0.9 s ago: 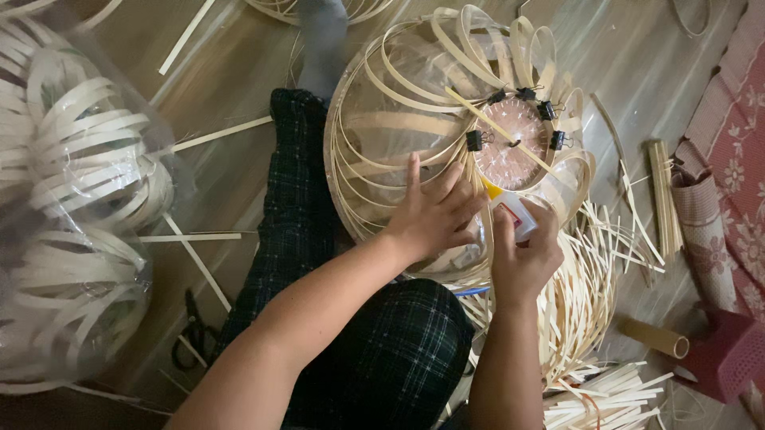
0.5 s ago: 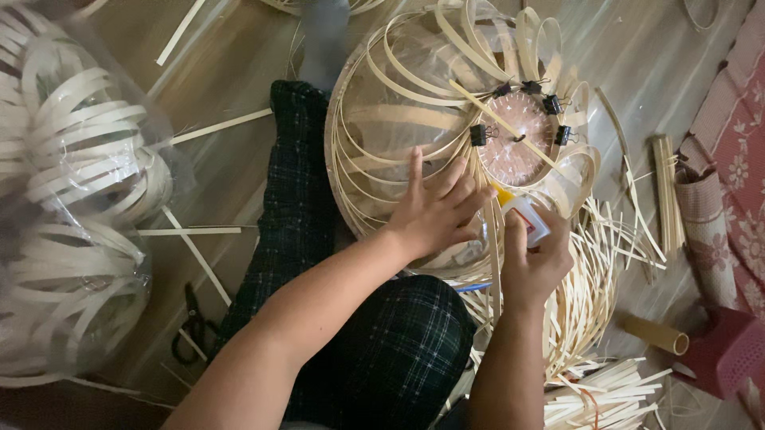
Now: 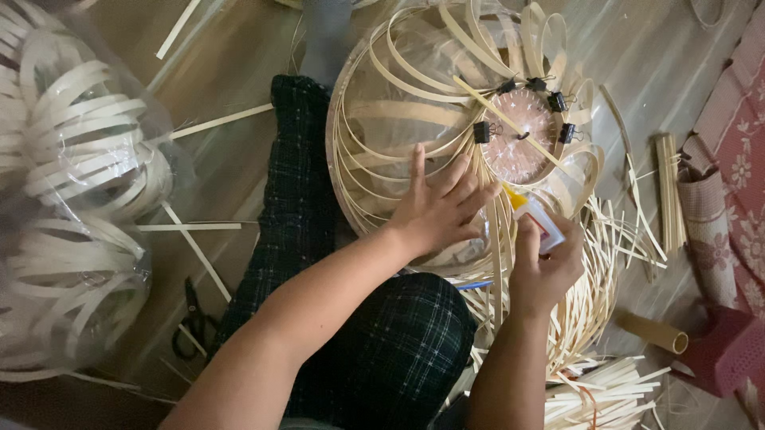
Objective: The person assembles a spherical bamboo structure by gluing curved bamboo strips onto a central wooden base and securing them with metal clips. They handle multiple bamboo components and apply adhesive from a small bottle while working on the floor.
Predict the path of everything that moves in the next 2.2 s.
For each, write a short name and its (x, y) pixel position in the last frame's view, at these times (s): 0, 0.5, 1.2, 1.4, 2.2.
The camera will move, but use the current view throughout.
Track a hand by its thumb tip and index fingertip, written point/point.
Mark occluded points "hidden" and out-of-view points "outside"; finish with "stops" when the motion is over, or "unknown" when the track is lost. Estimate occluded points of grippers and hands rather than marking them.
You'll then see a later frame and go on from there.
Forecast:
small white glue bottle with yellow nozzle: (534, 219) (529, 215) (522, 208) (520, 205) (569, 113)
right hand: (528, 217)/(543, 218) (523, 214)/(537, 214) (515, 207)/(533, 204) (513, 203)/(528, 199) (556, 117)/(568, 115)

